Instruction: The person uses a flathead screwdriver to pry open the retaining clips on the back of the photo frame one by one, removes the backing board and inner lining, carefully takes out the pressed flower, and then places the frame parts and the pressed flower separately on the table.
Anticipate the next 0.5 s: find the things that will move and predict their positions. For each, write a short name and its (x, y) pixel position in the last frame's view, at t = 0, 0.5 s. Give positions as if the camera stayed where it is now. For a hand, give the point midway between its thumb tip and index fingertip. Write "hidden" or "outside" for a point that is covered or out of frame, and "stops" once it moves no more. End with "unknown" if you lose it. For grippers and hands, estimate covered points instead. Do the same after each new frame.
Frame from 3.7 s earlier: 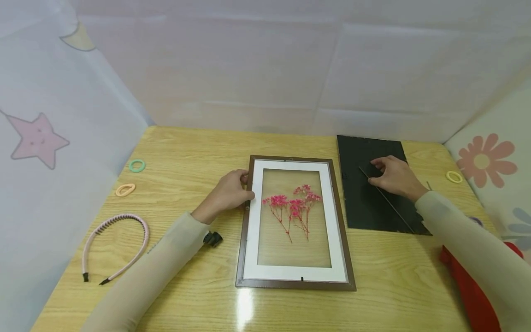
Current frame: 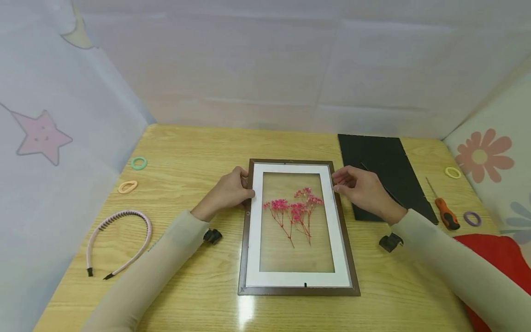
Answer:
right hand: (328, 183) (312, 198)

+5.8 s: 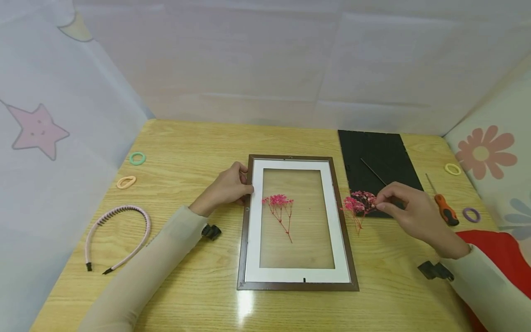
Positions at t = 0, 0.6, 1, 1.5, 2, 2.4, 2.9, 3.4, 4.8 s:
bushy pink pressed flower sprig: (359, 207) (379, 220) (381, 228) (375, 234) (371, 232) (372, 232) (371, 233) (372, 234) (372, 237)
right hand: (370, 206) (391, 222) (392, 228) (387, 236) (383, 235) (384, 236) (384, 238) (383, 237) (342, 201)

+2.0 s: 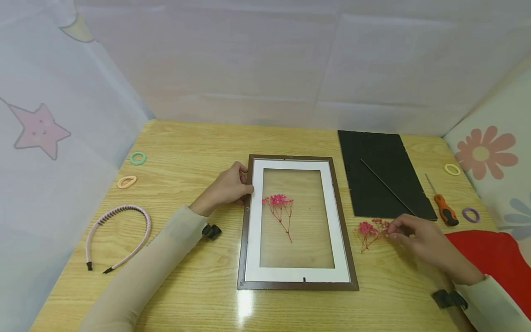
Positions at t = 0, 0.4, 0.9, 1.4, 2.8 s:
right hand: (383, 235) (383, 236) (383, 238) (382, 236) (342, 201)

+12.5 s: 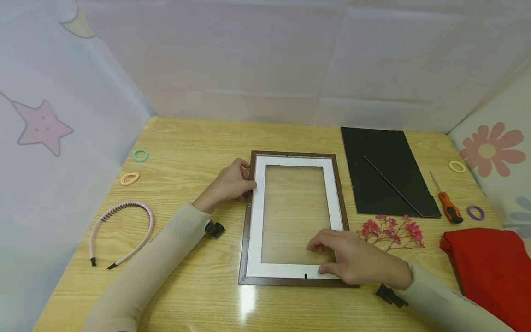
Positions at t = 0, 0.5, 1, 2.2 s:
right hand: (307, 263) (309, 280) (310, 281) (307, 271)

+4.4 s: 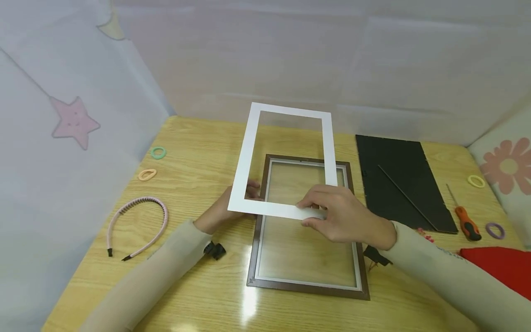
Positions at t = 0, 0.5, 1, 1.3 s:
white rectangular frame mat: (288, 158) (272, 142) (245, 137) (230, 133)
left hand: (253, 196) (254, 213) (253, 218) (253, 222)
right hand: (294, 217) (276, 200) (250, 190) (234, 185)

